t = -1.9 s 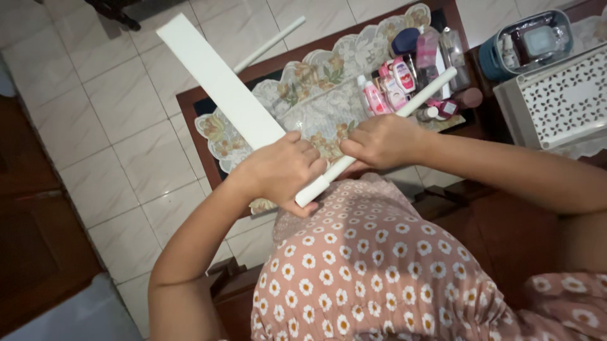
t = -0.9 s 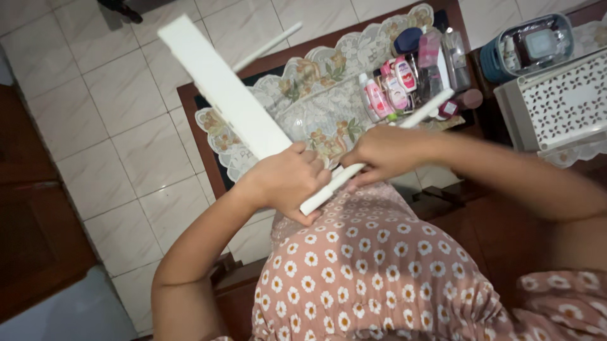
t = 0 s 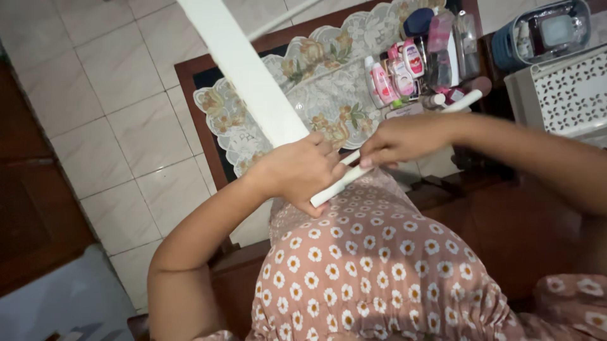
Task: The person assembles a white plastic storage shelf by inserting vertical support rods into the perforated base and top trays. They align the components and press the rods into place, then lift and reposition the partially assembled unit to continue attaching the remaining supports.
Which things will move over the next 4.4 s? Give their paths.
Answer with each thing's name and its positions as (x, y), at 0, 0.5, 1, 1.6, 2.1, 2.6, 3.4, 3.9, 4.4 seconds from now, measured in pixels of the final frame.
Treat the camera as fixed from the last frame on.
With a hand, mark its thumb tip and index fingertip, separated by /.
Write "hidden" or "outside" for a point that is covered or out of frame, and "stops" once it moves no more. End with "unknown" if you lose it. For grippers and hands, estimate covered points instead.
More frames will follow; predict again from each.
white perforated plastic tray: (251, 81) (247, 81) (264, 79) (238, 82) (238, 82) (238, 82) (238, 86) (236, 86) (234, 93)
white plastic support rod: (410, 138) (410, 137) (397, 160) (402, 115) (406, 121) (409, 126) (414, 122) (416, 132) (386, 155)
white plastic support rod: (353, 157) (356, 157) (359, 156) hidden hidden hidden hidden hidden (376, 135)
left hand: (322, 209)/(326, 171) (311, 206)/(313, 171) (322, 210)/(324, 173) (315, 197)/(312, 158) (313, 202)/(313, 163) (316, 205)/(315, 166) (318, 204)/(313, 167) (317, 203)/(313, 167) (311, 198)/(304, 158)
right hand: (368, 167)/(382, 167) (358, 170)/(375, 149) (376, 183)/(392, 187) (362, 153)/(367, 139) (365, 161)/(356, 150) (370, 165)/(363, 155) (366, 167)/(365, 150) (364, 176)/(364, 158) (367, 178)/(363, 161)

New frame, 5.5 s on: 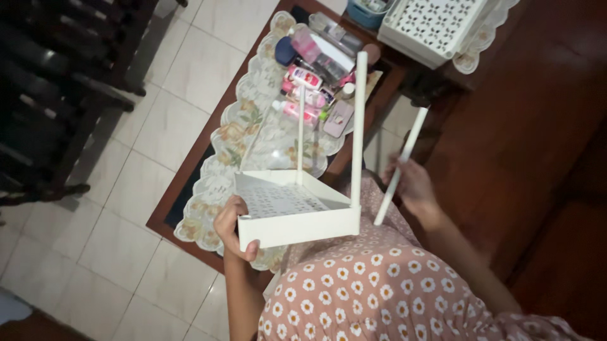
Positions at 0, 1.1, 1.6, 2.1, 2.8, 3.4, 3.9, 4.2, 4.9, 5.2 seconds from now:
white perforated plastic tray: (289, 207) (331, 76) (327, 76) (315, 103) (254, 175) (195, 189) (200, 209) (204, 206) (220, 196) (216, 195)
white plastic support rod: (401, 166) (404, 12) (401, 15) hidden hidden hidden hidden hidden hidden hidden
white plastic support rod: (358, 131) outside (385, 2) (368, 16) (292, 76) (262, 108) (229, 122) (238, 116) (234, 119) (242, 109)
left hand: (258, 237)/(245, 218) (305, 92)/(283, 91) (303, 94)/(281, 94) (286, 128)/(269, 126) (221, 204)/(197, 196) (264, 235)/(228, 217) (282, 239)/(240, 218) (294, 205)/(256, 204) (298, 209)/(255, 205) (300, 201)/(261, 201)
right hand: (400, 160)/(390, 161) (396, 10)/(394, 18) (399, 28)/(401, 30) (391, 26)/(368, 36) (282, 91)/(296, 111) (239, 130)/(268, 159) (231, 104)/(226, 139) (240, 109)/(239, 132) (243, 106)/(235, 124) (243, 117)/(246, 134)

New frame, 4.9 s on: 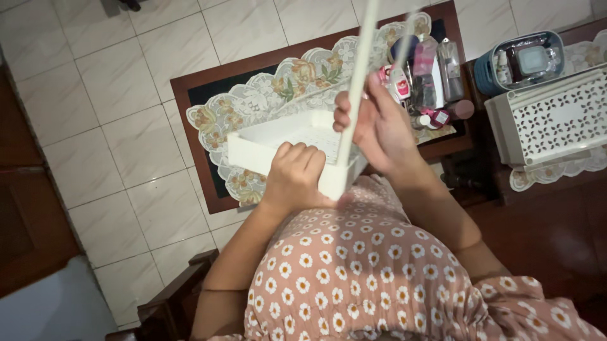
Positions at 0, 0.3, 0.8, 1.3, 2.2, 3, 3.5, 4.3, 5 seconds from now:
white perforated plastic tray: (294, 144) (284, 137) (297, 152) (290, 141) (291, 153) (297, 162) (284, 149) (287, 149) (281, 150)
white plastic support rod: (358, 81) (365, 72) (349, 84) (365, 81) (365, 88) (360, 95) (360, 91) (382, 95) (377, 94)
left hand: (355, 198)/(317, 170) (355, 189)/(321, 167) (350, 199)/(313, 169) (346, 200)/(313, 172) (348, 210)/(318, 175) (349, 212)/(320, 179) (346, 204)/(318, 178) (349, 212)/(324, 182) (346, 208)/(323, 182)
right hand: (378, 74)/(355, 86) (361, 81)/(351, 99) (363, 78)/(335, 88) (384, 72)/(366, 118) (373, 81)/(365, 115) (368, 85)/(352, 114) (360, 88)/(357, 120) (378, 97)/(369, 127) (373, 85)/(372, 119)

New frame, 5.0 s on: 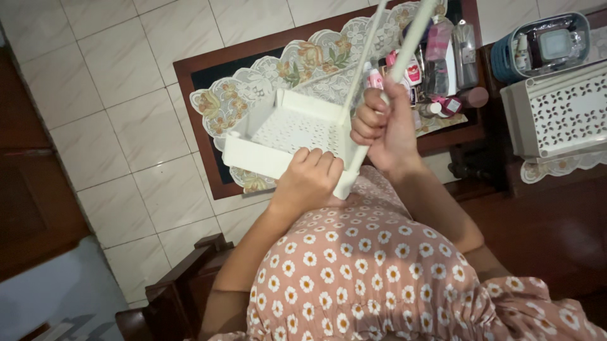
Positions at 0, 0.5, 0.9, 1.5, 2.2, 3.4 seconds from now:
white perforated plastic tray: (289, 137) (296, 154) (267, 135) (278, 140) (276, 136) (270, 139)
white plastic support rod: (394, 81) (381, 88) (398, 94) (423, 86) (412, 82) (392, 80)
left hand: (353, 199)/(331, 172) (334, 212)/(317, 176) (328, 207)/(313, 167) (330, 223)/(311, 176) (323, 216)/(310, 169) (318, 213)/(301, 168)
right hand: (390, 70)/(386, 108) (432, 41)/outside (360, 150)/(373, 141) (365, 172)/(372, 159) (368, 155)/(346, 154) (348, 161)/(328, 151)

